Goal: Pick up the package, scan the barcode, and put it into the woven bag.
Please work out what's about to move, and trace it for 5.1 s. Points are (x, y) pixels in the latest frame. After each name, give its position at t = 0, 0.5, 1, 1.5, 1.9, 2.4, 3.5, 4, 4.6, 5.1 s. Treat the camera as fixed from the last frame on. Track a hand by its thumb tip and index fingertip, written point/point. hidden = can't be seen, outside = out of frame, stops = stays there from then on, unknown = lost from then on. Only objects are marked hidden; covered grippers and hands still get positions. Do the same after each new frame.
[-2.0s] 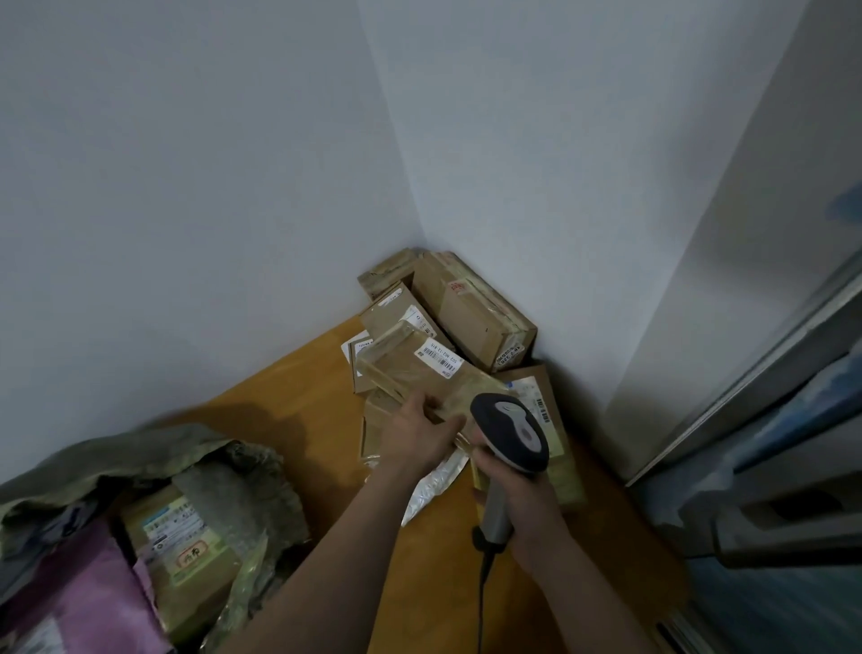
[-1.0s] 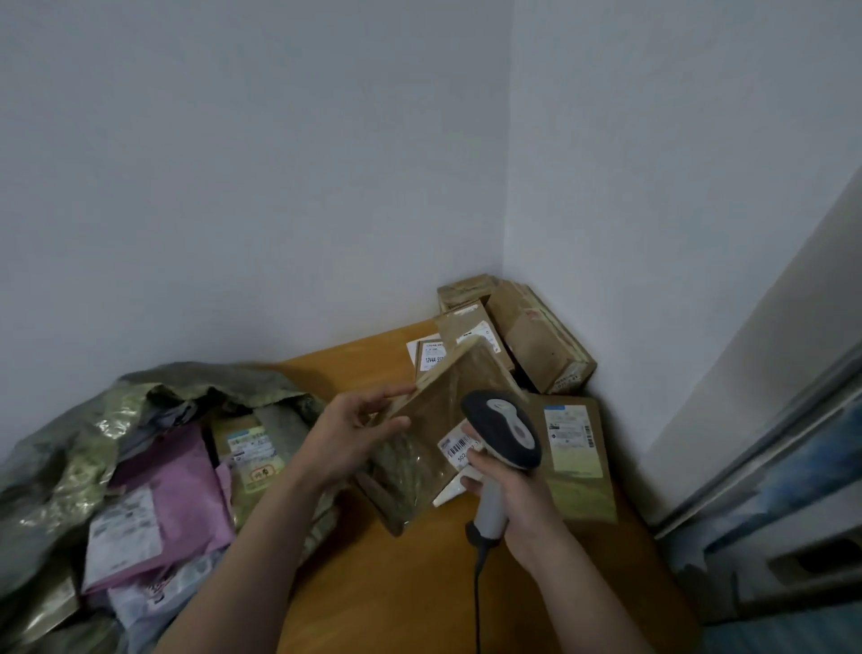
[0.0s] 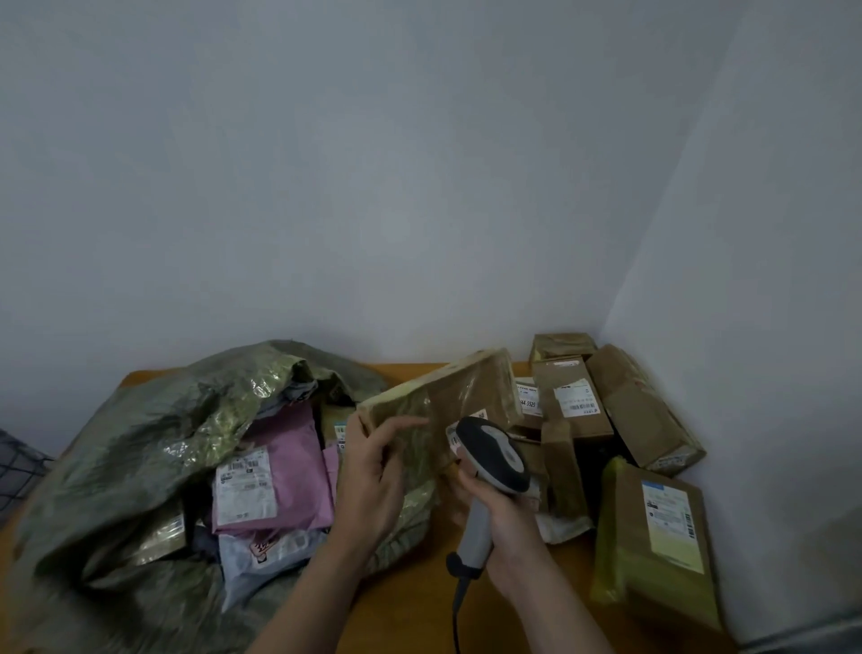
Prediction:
handheld barcode scanner: (488, 475) (466, 482) (458, 486) (459, 487) (456, 489) (443, 476) (284, 447) (339, 456) (567, 510) (605, 539)
flat taped cardboard box: (438, 415) (405, 397) (398, 395) (391, 396) (387, 399) (346, 468) (258, 449) (292, 446) (264, 451) (264, 451)
left hand: (391, 441)/(423, 410) (389, 432)/(383, 372) (380, 431)/(372, 375) (373, 432)/(366, 376) (369, 437)/(361, 381) (300, 461)/(295, 437) (201, 431)/(199, 379) (271, 444)/(265, 399) (506, 476)/(503, 440) (530, 496)/(532, 444)
right hand: (452, 476)/(461, 457) (427, 487)/(440, 510) (417, 491)/(437, 514) (419, 493)/(433, 510) (416, 495)/(429, 513) (406, 474)/(423, 455) (255, 457)/(261, 444) (304, 453)/(332, 446) (535, 494)/(558, 484) (575, 525)/(589, 511)

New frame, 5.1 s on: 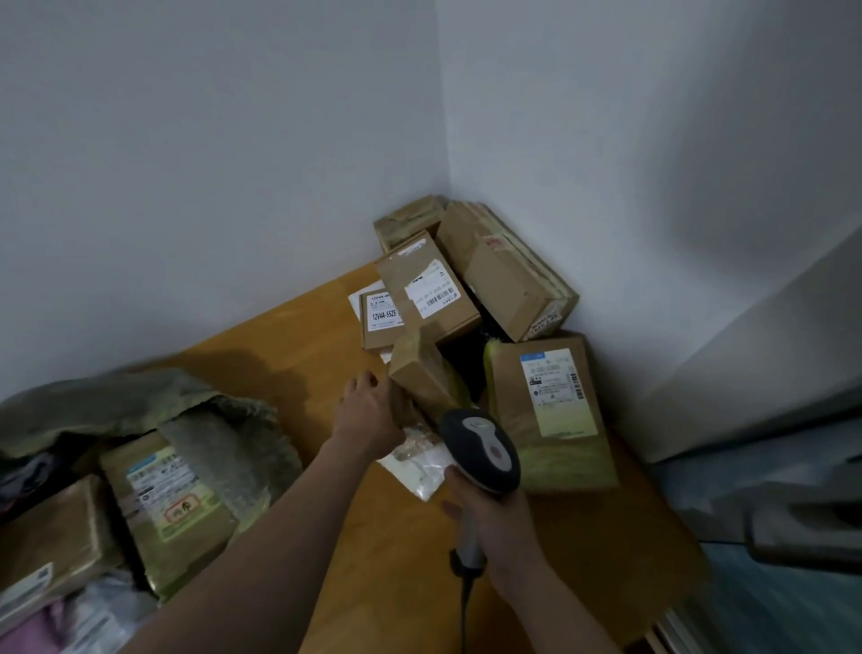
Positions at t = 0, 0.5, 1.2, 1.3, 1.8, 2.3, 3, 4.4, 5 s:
handheld barcode scanner: (478, 471) (475, 484) (332, 543) (305, 560) (237, 567) (196, 595) (205, 590) (183, 603) (154, 603)
small taped cardboard box: (404, 409) (389, 439) (225, 487) (207, 492) (134, 529) (113, 569) (145, 557) (160, 536) (157, 491)
left hand: (405, 435)/(393, 373) (378, 437)/(341, 414) (146, 517)/(154, 498) (125, 528)/(125, 500) (122, 599)/(53, 565) outside/(23, 624) (71, 610)/(35, 601) (80, 589)/(63, 573) (111, 605)/(75, 576)
right hand: (437, 475)/(459, 440) (429, 491)/(450, 451) (257, 574)/(286, 504) (221, 601)/(246, 523) (147, 617)/(208, 510) outside/(163, 544) (113, 627)/(184, 527) outside/(152, 538) (89, 641)/(113, 571)

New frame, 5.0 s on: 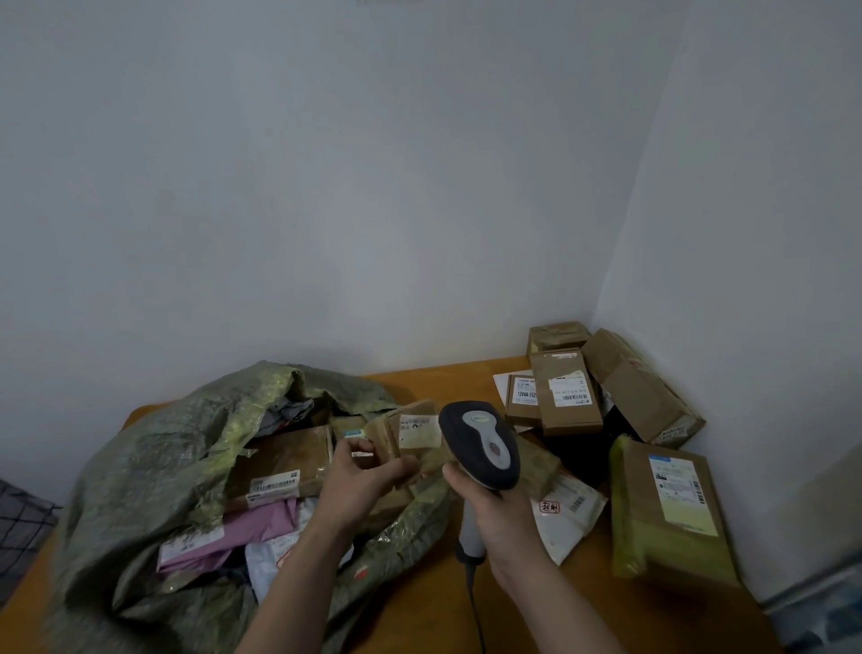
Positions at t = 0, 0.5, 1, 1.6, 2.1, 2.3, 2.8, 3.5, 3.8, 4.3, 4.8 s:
handheld barcode scanner: (478, 463) (448, 479) (444, 477) (408, 479) (309, 463) (297, 451) (412, 467) (624, 555) (646, 572) (620, 535) (594, 479)
small taped cardboard box: (407, 437) (374, 419) (374, 419) (321, 441) (282, 439) (270, 435) (282, 443) stops
white plastic mailer with red sticker: (567, 514) (567, 514) (567, 514) (567, 514) (567, 514) (567, 514) (567, 514) (567, 514) (552, 506) (532, 492) (499, 485)
left hand: (420, 472)/(379, 458) (404, 447)/(354, 443) (401, 450)/(354, 442) (343, 468)/(291, 415) (291, 474)/(247, 432) (276, 470)/(245, 427) (343, 477)/(339, 445) (564, 586)/(573, 555) (565, 592)/(563, 529) (544, 518)/(524, 486) (491, 456)/(485, 461)
right hand: (442, 469)/(460, 438) (412, 493)/(430, 509) (408, 489)/(421, 507) (371, 490)/(388, 457) (279, 483)/(290, 458) (267, 468)/(277, 443) (378, 473)/(391, 460) (591, 550)/(610, 531) (612, 566)/(634, 548) (593, 532)/(597, 509) (562, 484)/(548, 458)

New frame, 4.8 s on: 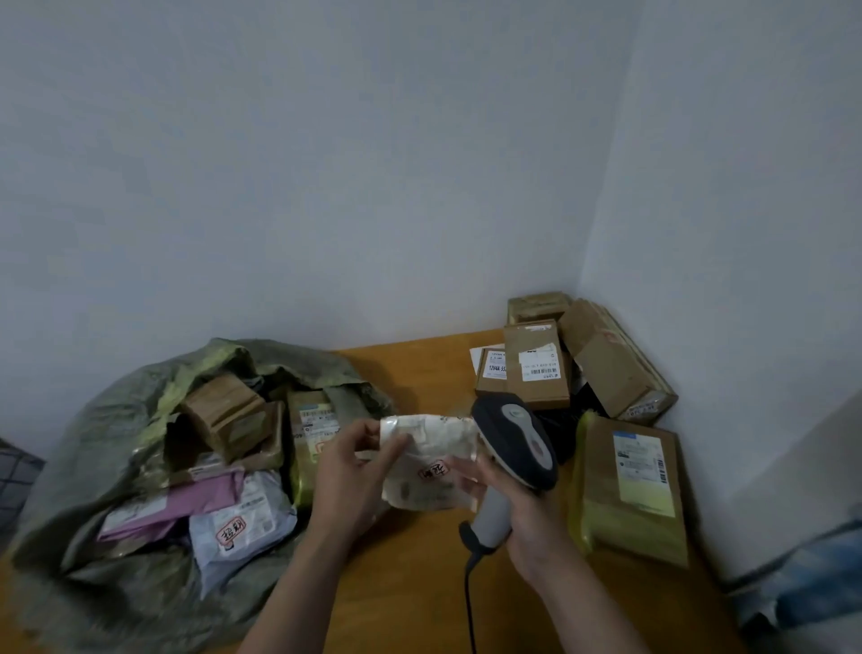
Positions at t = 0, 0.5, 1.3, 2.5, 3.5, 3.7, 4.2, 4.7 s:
handheld barcode scanner: (509, 460) (507, 481) (548, 475) (528, 493) (466, 508) (467, 497) (497, 523) (478, 520)
white plastic mailer with red sticker: (431, 463) (409, 416) (431, 453) (411, 436) (394, 416) (398, 420) (386, 482) (335, 457)
left hand: (405, 434)/(399, 440) (365, 395)/(360, 396) (417, 439)/(396, 358) (387, 420)/(382, 363) (368, 386)/(392, 355) (365, 397)/(393, 368) (383, 480)/(359, 440) (331, 465)/(304, 426)
right hand: (464, 465)/(472, 437) (464, 489)/(463, 463) (492, 470)/(498, 426) (468, 483)/(469, 484) (429, 526)/(443, 521) (431, 523)/(441, 511) (480, 556)/(490, 537) (473, 535)/(515, 517)

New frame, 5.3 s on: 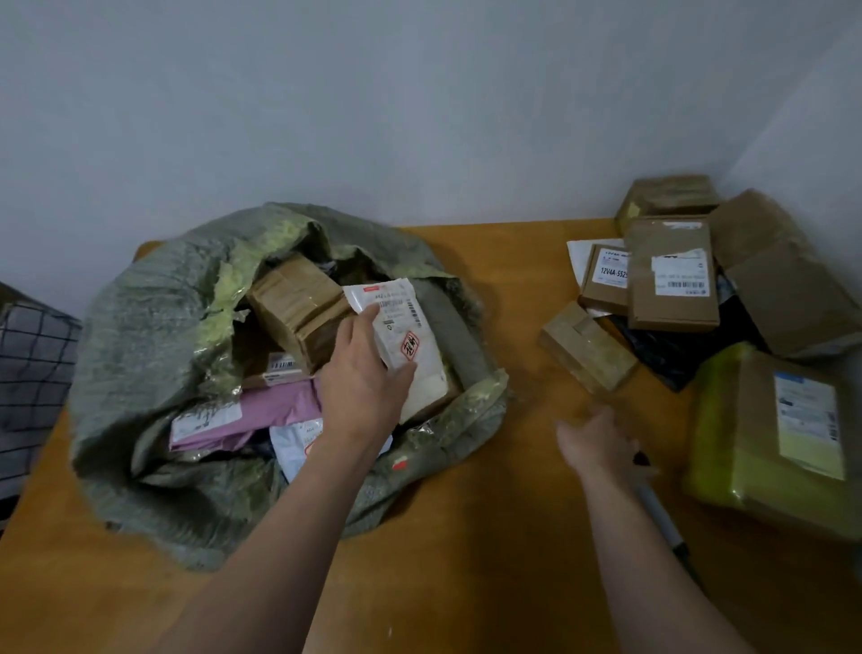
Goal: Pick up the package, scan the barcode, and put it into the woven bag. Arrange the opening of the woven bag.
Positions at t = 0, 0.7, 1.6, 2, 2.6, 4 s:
white plastic mailer with red sticker: (401, 345) (413, 331) (370, 350) (370, 350) hidden hidden
green woven bag: (276, 380) (275, 378) (222, 406) (246, 420) (250, 236) (289, 304)
left hand: (409, 361)/(369, 302) (403, 326)/(367, 275) (294, 334)/(253, 344) (275, 318)/(246, 371) outside outside
right hand: (557, 421)/(596, 418) (526, 361)/(518, 349) (458, 353)/(474, 351) (473, 326)/(473, 305) outside outside

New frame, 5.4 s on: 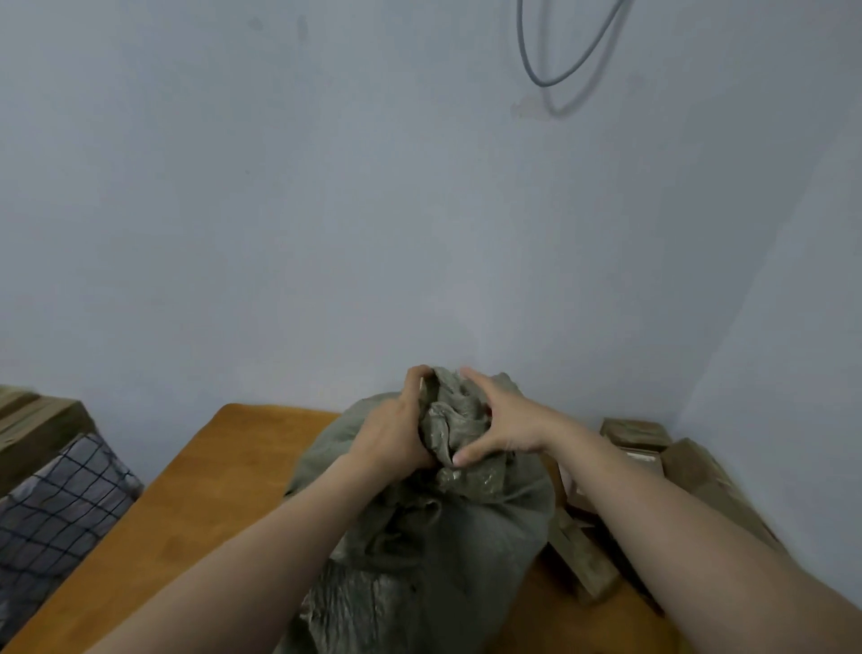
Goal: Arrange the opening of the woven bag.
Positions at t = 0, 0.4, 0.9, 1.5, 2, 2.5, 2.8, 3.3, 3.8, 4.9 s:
green woven bag: (420, 519) (397, 446) (389, 377) (369, 378) (359, 456) (358, 477) (359, 488) (365, 469) (354, 466) (367, 491)
left hand: (449, 449)/(432, 375) (429, 309)/(450, 270) (398, 215)/(424, 173) (386, 280)/(380, 217) (374, 325)/(373, 312) (347, 391)/(343, 414) (387, 472)/(395, 429) (369, 349)/(324, 309) (395, 378)/(401, 354) (444, 390)/(427, 381)
right hand: (453, 468)/(454, 380) (465, 323)/(460, 302) (478, 246)/(473, 226) (451, 262)/(444, 242) (373, 375)/(389, 346) (447, 330)/(451, 320) (398, 361)/(403, 370) (420, 393)/(457, 348) (410, 395)/(413, 383) (447, 532)/(459, 514)

